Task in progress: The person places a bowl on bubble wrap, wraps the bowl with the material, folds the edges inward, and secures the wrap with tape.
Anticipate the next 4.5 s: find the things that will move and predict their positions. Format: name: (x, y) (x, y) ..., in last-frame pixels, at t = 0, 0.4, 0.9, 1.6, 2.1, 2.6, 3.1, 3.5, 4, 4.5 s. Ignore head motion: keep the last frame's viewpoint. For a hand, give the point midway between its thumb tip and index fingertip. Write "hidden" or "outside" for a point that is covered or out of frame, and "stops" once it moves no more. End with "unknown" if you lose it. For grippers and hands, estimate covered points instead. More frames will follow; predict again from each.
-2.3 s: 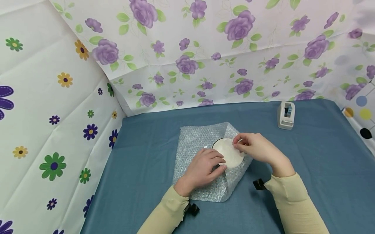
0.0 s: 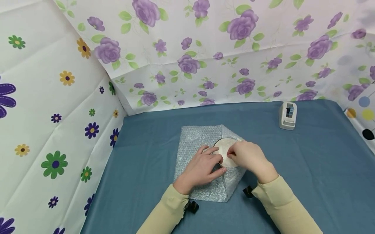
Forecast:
clear bubble wrap sheet: (209, 159) (209, 161) (206, 164) (206, 163) (206, 163) (206, 162) (208, 163) (214, 166) stops
left hand: (220, 165) (219, 160) (182, 136) (178, 132) (184, 137) (183, 134) (193, 133) (209, 149) (219, 154) (220, 157)
right hand: (225, 155) (227, 155) (224, 157) (230, 163) (228, 164) (225, 161) (225, 161) (225, 161) (227, 161) (232, 160)

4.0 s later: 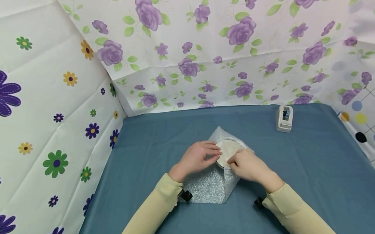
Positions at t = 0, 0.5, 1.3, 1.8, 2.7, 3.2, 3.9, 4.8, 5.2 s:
left hand: (218, 155) (219, 158) (217, 159) (216, 158) (214, 154) (207, 153) (181, 181) (176, 191) (177, 194)

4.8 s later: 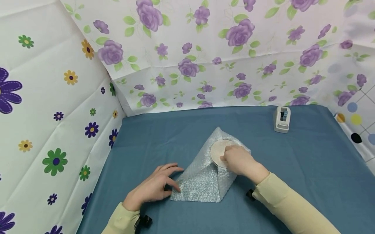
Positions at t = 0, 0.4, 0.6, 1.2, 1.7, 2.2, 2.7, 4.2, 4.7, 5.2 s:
clear bubble wrap sheet: (212, 168) (211, 168) (212, 168) (214, 166) (218, 164) (222, 161) stops
left hand: (175, 190) (176, 194) (178, 192) (183, 176) (194, 162) (206, 153) (214, 153) (215, 156) stops
right hand: (222, 160) (222, 160) (222, 160) (221, 160) (221, 161) (221, 161) (224, 163) (231, 155) (221, 156) (224, 155)

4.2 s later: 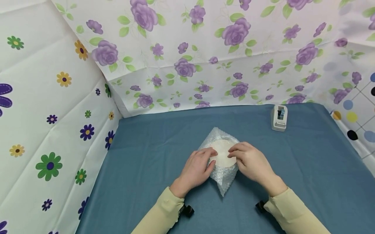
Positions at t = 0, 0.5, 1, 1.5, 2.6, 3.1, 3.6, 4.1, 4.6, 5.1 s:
right hand: (229, 155) (219, 156) (221, 155) (256, 134) (279, 122) (277, 122) (277, 123) (277, 122) (281, 121) (280, 124)

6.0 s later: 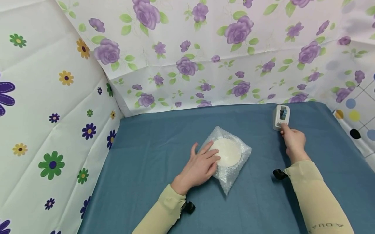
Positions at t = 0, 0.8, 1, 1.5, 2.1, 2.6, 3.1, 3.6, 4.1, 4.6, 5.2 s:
piece of clear tape: hidden hidden hidden hidden hidden hidden hidden (283, 130) (278, 132) (253, 134) (230, 148)
right hand: (276, 128) (278, 129) (277, 130) (278, 132) (277, 132) (278, 131) (278, 131) (278, 134) (275, 130) (250, 138) (226, 151)

